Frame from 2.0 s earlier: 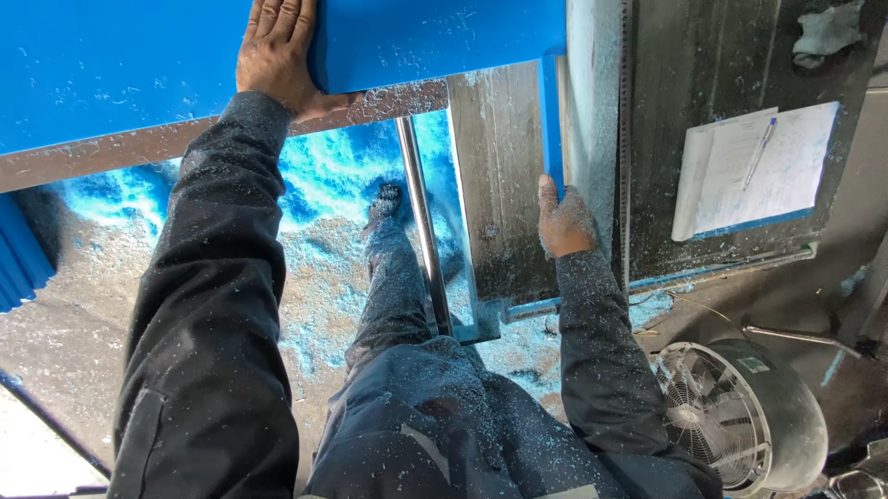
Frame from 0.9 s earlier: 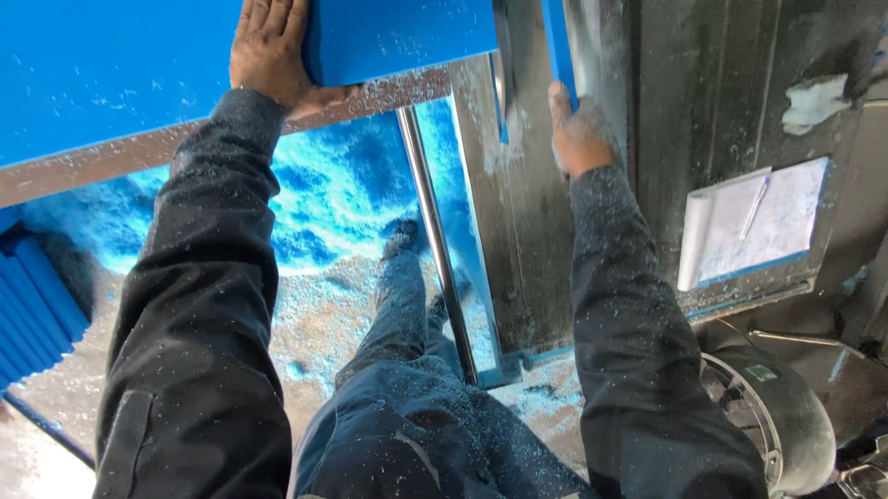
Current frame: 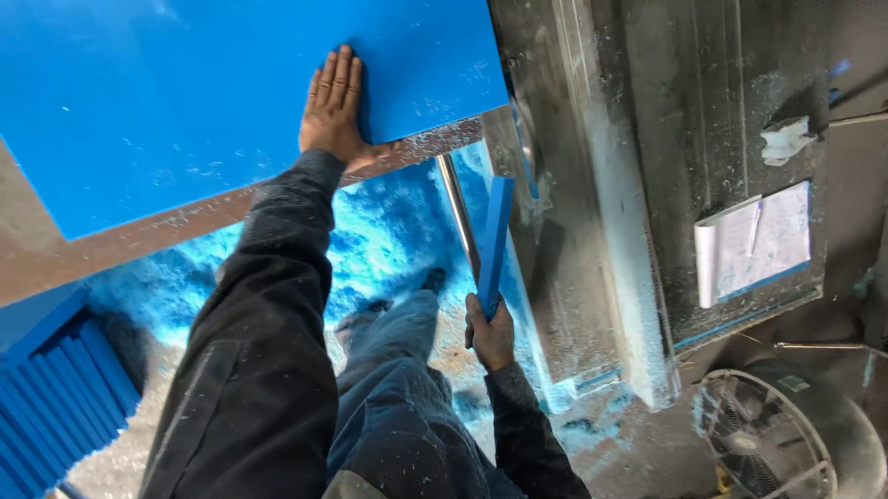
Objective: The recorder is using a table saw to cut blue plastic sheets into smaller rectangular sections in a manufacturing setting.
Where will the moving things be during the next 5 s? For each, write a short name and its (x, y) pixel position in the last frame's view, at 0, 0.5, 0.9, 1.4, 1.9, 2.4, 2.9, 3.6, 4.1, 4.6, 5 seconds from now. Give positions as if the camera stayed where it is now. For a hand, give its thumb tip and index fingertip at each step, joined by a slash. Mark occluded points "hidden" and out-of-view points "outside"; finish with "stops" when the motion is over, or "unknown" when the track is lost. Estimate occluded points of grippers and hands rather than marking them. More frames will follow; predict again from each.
large blue plastic sheet: (236, 76) (163, 74) (274, 136) (291, 242) (363, 274) (340, 245) (340, 201) (366, 109) (349, 106) (369, 106) (372, 124)
blue plastic push stick: (494, 247) (294, 301) (361, 406) (379, 398) (465, 407) (528, 394) (559, 240) (513, 39) (539, 50) (539, 50) (562, 61)
rusty metal sliding saw table: (42, 256) outside outside outside (150, 480) (213, 451) (42, 334) (82, 84) (89, 173) stops
left hand: (397, 147)/(354, 57) (351, 140)/(318, 80) (240, 122)/(203, 58) (223, 211)/(149, 122) (308, 263)/(244, 192) (289, 236)/(233, 147) (291, 192)/(229, 103) (316, 81)/(267, 22) (201, 168)/(134, 170) (205, 173)/(164, 182) (224, 186)/(177, 202)
right hand: (471, 299)/(474, 301) (374, 347)/(384, 362) (382, 402)/(370, 395) (382, 373)/(362, 356) (428, 397)/(415, 385) (470, 429)/(469, 430) (500, 289)/(502, 292) (513, 164)/(541, 156) (525, 175)/(557, 162) (554, 183)/(589, 172) (554, 143)/(586, 134)

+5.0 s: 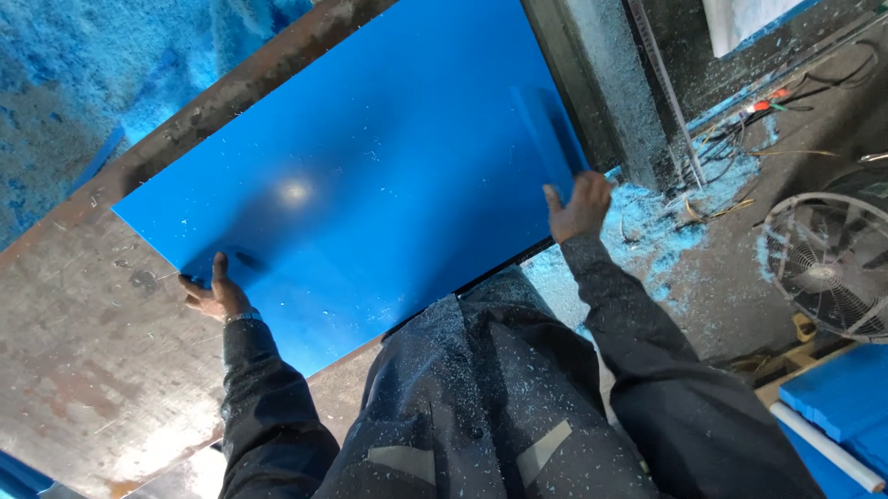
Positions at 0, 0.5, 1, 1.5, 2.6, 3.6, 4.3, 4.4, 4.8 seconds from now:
large blue plastic sheet: (361, 166) (344, 169) (359, 134) (371, 126) (374, 83) (369, 70) (368, 61) (366, 58) (364, 45)
blue plastic push stick: (544, 141) (415, 165) (415, 165) (415, 165) (415, 165) (607, 153) (606, 136) (606, 135) (597, 129)
rusty metal sliding saw table: (104, 340) (104, 340) (104, 340) (104, 340) (104, 340) (104, 340) (220, 186) (208, 177) (185, 162)
left hand: (221, 253)/(179, 270) (193, 282)/(136, 299) (187, 215)/(184, 221) (217, 195)/(210, 210) (349, 163)/(291, 136) (417, 189)/(375, 130) (412, 177)/(371, 114) (414, 173)/(371, 111) (407, 174)/(366, 107)
right hand: (546, 187)/(578, 174) (512, 78)/(528, 38) (554, 183)/(561, 184) (559, 166)/(577, 174) (534, 156)/(553, 144) (620, 205)/(622, 223) (611, 186)/(614, 211) stops

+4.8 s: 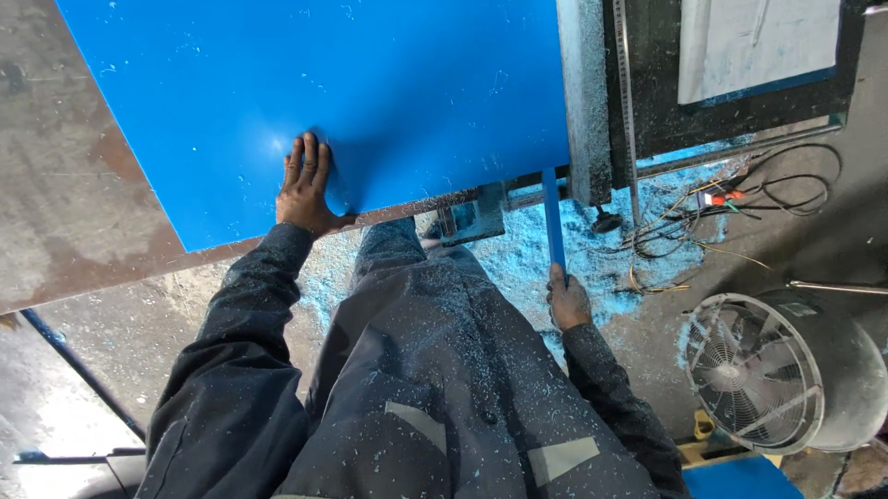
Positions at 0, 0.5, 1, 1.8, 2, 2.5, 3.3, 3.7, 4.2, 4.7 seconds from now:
large blue plastic sheet: (333, 83) (329, 82) (329, 89) (335, 74) (335, 66) (334, 65) (333, 77) (334, 80) (335, 72) (341, 64)
blue plastic push stick: (554, 222) (552, 219) (557, 205) (556, 200) (554, 196) (553, 185) (558, 174) (560, 171) (564, 153) (566, 139)
rusty metal sliding saw table: (69, 180) (70, 179) (96, 195) (70, 163) (70, 155) (72, 152) (98, 169) (98, 160) (92, 154) (91, 145)
left hand: (355, 220)/(323, 145) (357, 212)/(318, 137) (357, 209)/(314, 129) (354, 190)/(315, 111) (350, 189)/(312, 103) (343, 176)/(305, 86) (341, 156)/(297, 68) (336, 148)/(298, 56) (333, 129)/(290, 34) (327, 111)/(295, 26)
right hand: (553, 268)/(551, 290) (551, 264)/(548, 286) (555, 249)/(553, 277) (557, 248)/(551, 274) (554, 244)/(548, 270) (552, 233)/(549, 259) (557, 219)/(554, 249) (559, 216)/(553, 245) (562, 202)/(555, 233) (562, 188)/(554, 222)

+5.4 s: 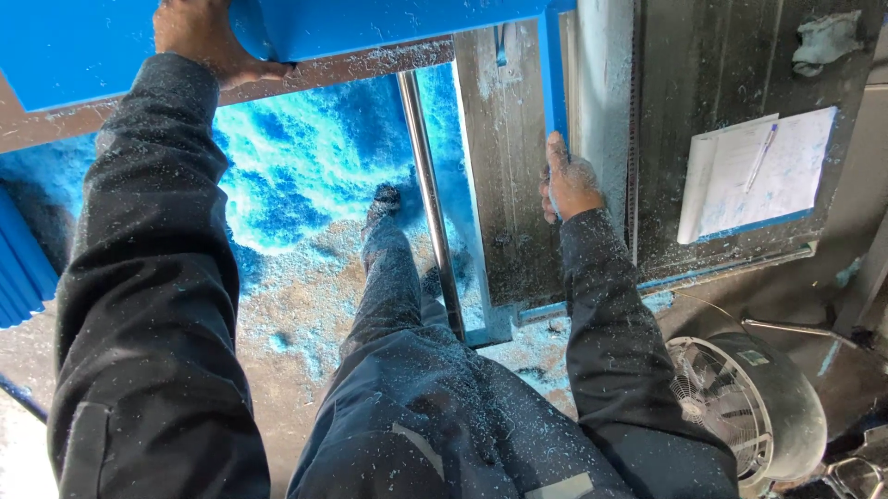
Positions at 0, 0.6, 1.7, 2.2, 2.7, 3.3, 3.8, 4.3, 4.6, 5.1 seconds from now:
large blue plastic sheet: (291, 21) (282, 17) outside (312, 85) (244, 157) (288, 198) (212, 222) (255, 184) (303, 169) (299, 143)
blue plastic push stick: (552, 80) (615, 42) (366, 276) (311, 222) (346, 107) stops
rusty metal sliding saw table: (28, 128) (16, 117) outside outside outside outside outside (27, 454) outside outside
left hand: (293, 85)/outside (270, 97)/outside (246, 87)/outside (190, 23)/outside unknown
right hand: (553, 133)/(547, 175) (626, 50)/(604, 84) (344, 329)/(361, 348) (292, 280)/(319, 272) (336, 289)/(356, 291) (351, 318)/(357, 304) (310, 362)/(308, 351) (309, 353)/(304, 353) (348, 325)/(352, 311) (409, 286)/(407, 283)

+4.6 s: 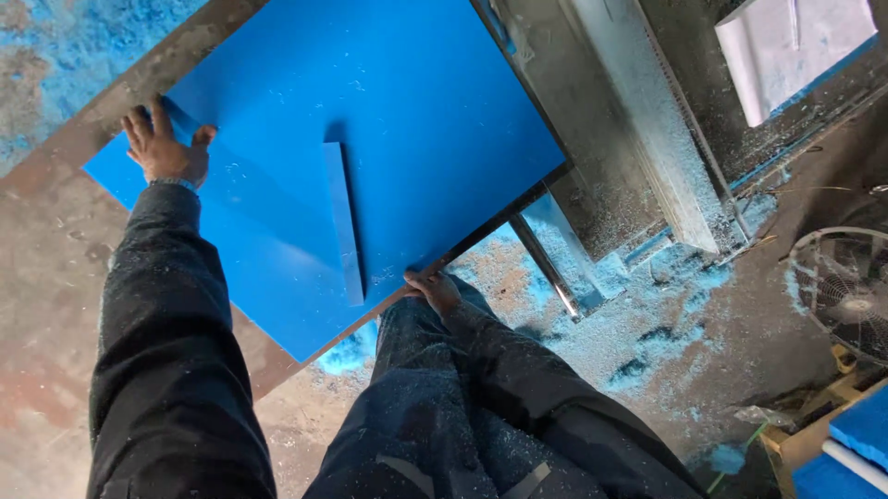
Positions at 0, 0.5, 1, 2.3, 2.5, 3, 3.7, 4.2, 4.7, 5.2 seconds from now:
large blue plastic sheet: (333, 146) (324, 121) (333, 62) (343, 39) (368, 51) (387, 41) (380, 25) (381, 35) outside outside
blue plastic push stick: (343, 225) (343, 225) (343, 225) (343, 225) (343, 225) (343, 225) (343, 225) (343, 225) (343, 225) outside
rusty metal sliding saw table: (55, 333) (39, 293) (146, 137) stops
left hand: (215, 129)/(151, 93) (220, 114)/(160, 78) (219, 126)/(173, 152) (228, 117)/(212, 134) (252, 115)/(240, 143) (271, 106)/(249, 131) (261, 93)/(239, 117) (270, 96)/(238, 120) (244, 100)/(234, 101) (400, 107)/(339, 53)
right hand: (411, 279)/(415, 265) (459, 231)/(459, 229) (530, 61)/(569, 29) (590, 52)/(619, 4) (609, 141)/(612, 139) (593, 81)/(611, 107) (582, 50)/(608, 79) (588, 71)/(610, 97) (419, 94)/(444, 58) (471, 32)/(476, 44)

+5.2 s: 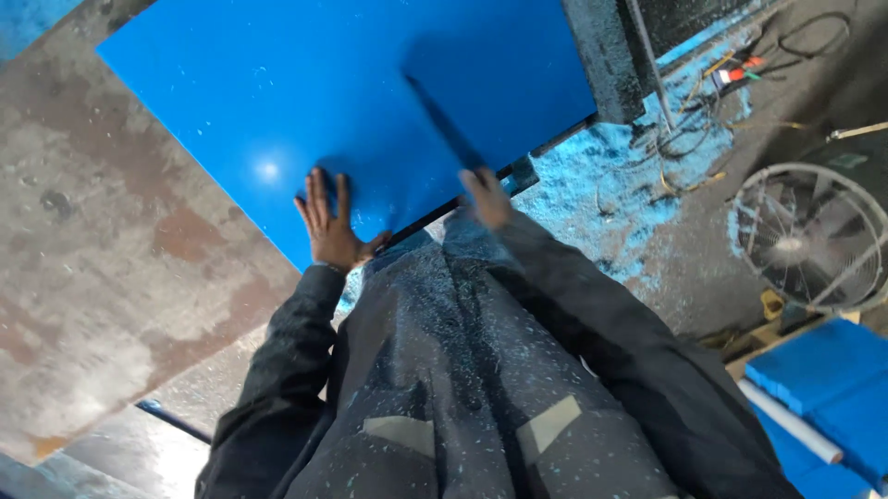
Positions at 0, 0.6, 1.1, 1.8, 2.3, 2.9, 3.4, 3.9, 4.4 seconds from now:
large blue plastic sheet: (354, 83) (340, 72) (336, 63) (343, 52) (284, 39) outside outside outside outside
blue plastic push stick: (444, 128) (622, 181) (623, 165) (610, 170) (591, 156) (587, 128) (580, 94) (586, 76) (591, 50)
rusty metal sliding saw table: (118, 249) (118, 249) (130, 211) (124, 187) (137, 256) (119, 209) (83, 117) (126, 121) (153, 138)
left hand: (387, 228)/(335, 173) (380, 207)/(335, 136) (380, 210)/(333, 140) (377, 202)/(336, 125) (348, 224)/(296, 157) (341, 191)/(295, 119) (364, 153)/(321, 62) (368, 145)/(325, 54) (365, 129)/(313, 36)
right hand: (465, 173)/(466, 175) (605, 220)/(600, 235) (601, 214)/(598, 234) (596, 217)/(595, 238) (563, 206)/(564, 227) (567, 192)/(568, 195) (595, 164)/(593, 193) (602, 154)/(602, 181) (609, 133)/(606, 160)

